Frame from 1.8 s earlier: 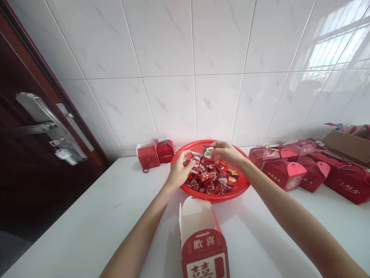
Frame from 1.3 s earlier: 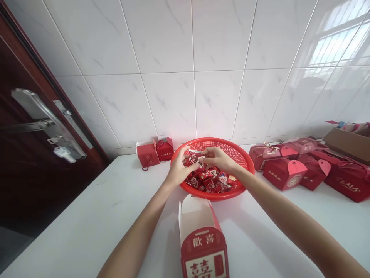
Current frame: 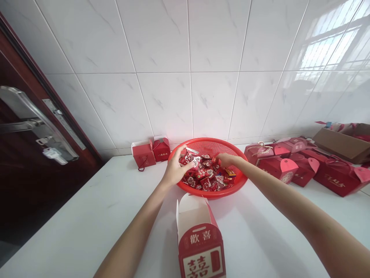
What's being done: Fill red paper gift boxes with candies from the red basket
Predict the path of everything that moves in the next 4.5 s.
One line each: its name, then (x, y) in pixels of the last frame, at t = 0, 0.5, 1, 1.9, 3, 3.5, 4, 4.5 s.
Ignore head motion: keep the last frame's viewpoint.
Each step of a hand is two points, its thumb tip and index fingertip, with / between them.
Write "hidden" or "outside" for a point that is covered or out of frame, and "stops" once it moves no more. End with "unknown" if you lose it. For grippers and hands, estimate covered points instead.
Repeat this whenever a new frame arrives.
yellow and blue wrapped candy: (231, 173) (231, 173) (231, 173) hidden (200, 152) (198, 153) stops
left hand: (194, 162)/(188, 146) (194, 162)/(188, 146) (194, 162)/(187, 147) (194, 162)/(189, 148) (198, 159)/(199, 169) (193, 157)/(193, 168) stops

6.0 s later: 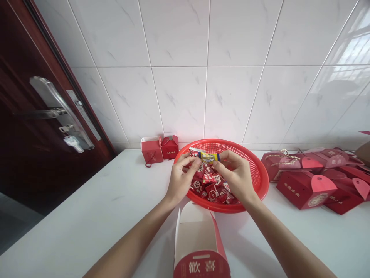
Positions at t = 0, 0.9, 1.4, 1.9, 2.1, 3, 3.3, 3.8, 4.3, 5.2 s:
handful of red wrapped candies: (195, 154) (201, 159) (202, 158) (202, 157) (201, 157) stops
yellow and blue wrapped candy: (209, 157) (202, 165) (206, 164) (206, 163) (206, 162) (208, 163) (208, 166) (208, 166) (207, 161) (204, 157)
left hand: (201, 158)/(203, 163) (211, 169)/(211, 174) (208, 167)/(208, 176) (208, 166)/(210, 173) (208, 166)/(209, 173) (208, 166)/(209, 172) (205, 164)/(204, 179) (203, 164)/(205, 177) (201, 160)/(198, 179) (204, 161)/(199, 179)
right hand: (213, 161)/(216, 166) (209, 159)/(213, 165) (209, 160)/(211, 166) (208, 161)/(207, 165) (206, 163)/(204, 165) (207, 163)/(214, 171) (210, 159)/(218, 172) (212, 158)/(213, 169) stops

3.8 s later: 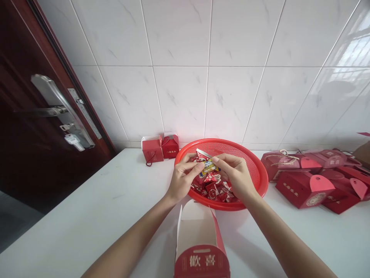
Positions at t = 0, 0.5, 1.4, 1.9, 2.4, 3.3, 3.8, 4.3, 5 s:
yellow and blue wrapped candy: (209, 165) (207, 160) (205, 156) (206, 157) (204, 156) stops
orange-red wrapped candy: hidden hidden hidden hidden (221, 163) (212, 161) (212, 163) (224, 153) (207, 162)
left hand: (204, 163)/(206, 176) (202, 159)/(198, 178) (204, 160)/(199, 177) (204, 162)/(205, 173) (204, 159)/(203, 174) (206, 161)/(202, 178) (204, 162)/(203, 173) (204, 161)/(201, 174) (201, 161)/(200, 174)
right hand: (212, 157)/(214, 167) (207, 160)/(212, 170) (211, 156)/(213, 167) (213, 158)/(217, 168) (223, 166)/(221, 152) (213, 156)/(216, 155) (215, 157)/(217, 156) (222, 155)/(225, 155) (210, 163)/(205, 159)

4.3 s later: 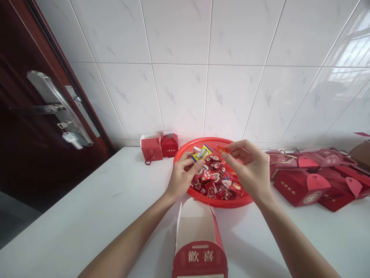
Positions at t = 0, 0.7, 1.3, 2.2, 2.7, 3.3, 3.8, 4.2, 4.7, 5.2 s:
red paper gift box with double-happiness print: (198, 241) (198, 241) (198, 241) (198, 241) (198, 241) (198, 241) (198, 241) (198, 241) outside hidden
handful of red wrapped candies: (197, 154) (197, 154) (200, 155) (195, 153) (198, 156) (200, 157) (206, 158) (193, 206) outside outside
yellow and blue wrapped candy: (202, 154) (201, 152) (205, 155) (209, 157) (214, 154) (213, 155) (223, 149) (207, 196) (196, 261) (194, 277)
orange-red wrapped candy: (223, 151) (207, 161) (210, 163) (215, 166) (219, 162) (220, 159) (229, 157) (222, 200) (209, 244) (207, 266)
left hand: (203, 160)/(200, 173) (200, 160)/(199, 173) (205, 162)/(201, 177) (199, 158)/(191, 141) (204, 163)/(194, 144) (205, 166)/(195, 144) (205, 169)/(201, 151) (189, 224)/(177, 232) outside/(174, 258) unknown
right hand: (221, 154)/(224, 154) (209, 161)/(204, 158) (207, 157)/(206, 151) (211, 155)/(211, 158) (216, 148)/(216, 152) (215, 150)/(215, 152) (223, 148)/(223, 149) (209, 188)/(209, 184) (203, 241)/(213, 245) (204, 259)/(203, 265)

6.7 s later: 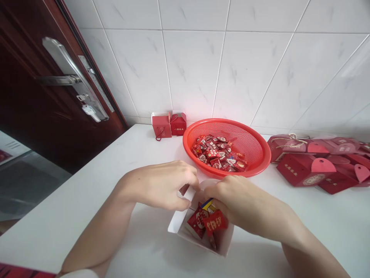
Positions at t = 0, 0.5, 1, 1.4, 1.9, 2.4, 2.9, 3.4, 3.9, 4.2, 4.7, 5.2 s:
red paper gift box with double-happiness print: (205, 222) (204, 223) (204, 224) (201, 191) (199, 185) (197, 205) (206, 218) (219, 226) (221, 225) (224, 226) (223, 223) (224, 228)
left hand: (185, 200)/(189, 208) (186, 201)/(188, 209) (186, 193)/(202, 202) (186, 162)/(200, 160) (186, 157)/(191, 155) (195, 194)/(193, 195) (194, 245)/(194, 207) (211, 225)/(212, 219) (220, 221)/(220, 211) (222, 209)/(216, 219) (221, 202)/(217, 214) (233, 254)/(227, 226)

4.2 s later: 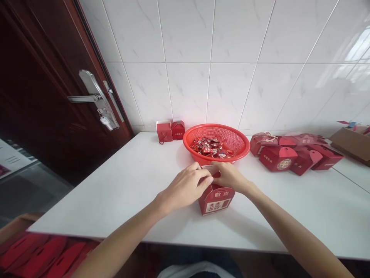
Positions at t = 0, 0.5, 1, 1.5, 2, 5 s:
red paper gift box with double-happiness print: (215, 195) (215, 195) (215, 196) (208, 197) (207, 196) hidden
left hand: (211, 176)/(209, 187) (212, 176)/(209, 185) (219, 201)/(216, 191) (201, 190)/(200, 177) (202, 189)/(205, 180) (178, 155)/(178, 157)
right hand: (211, 179)/(213, 176) (210, 177)/(215, 178) (213, 175)/(213, 178) (218, 180)/(209, 178) (210, 197)/(208, 179) (189, 246)/(181, 236)

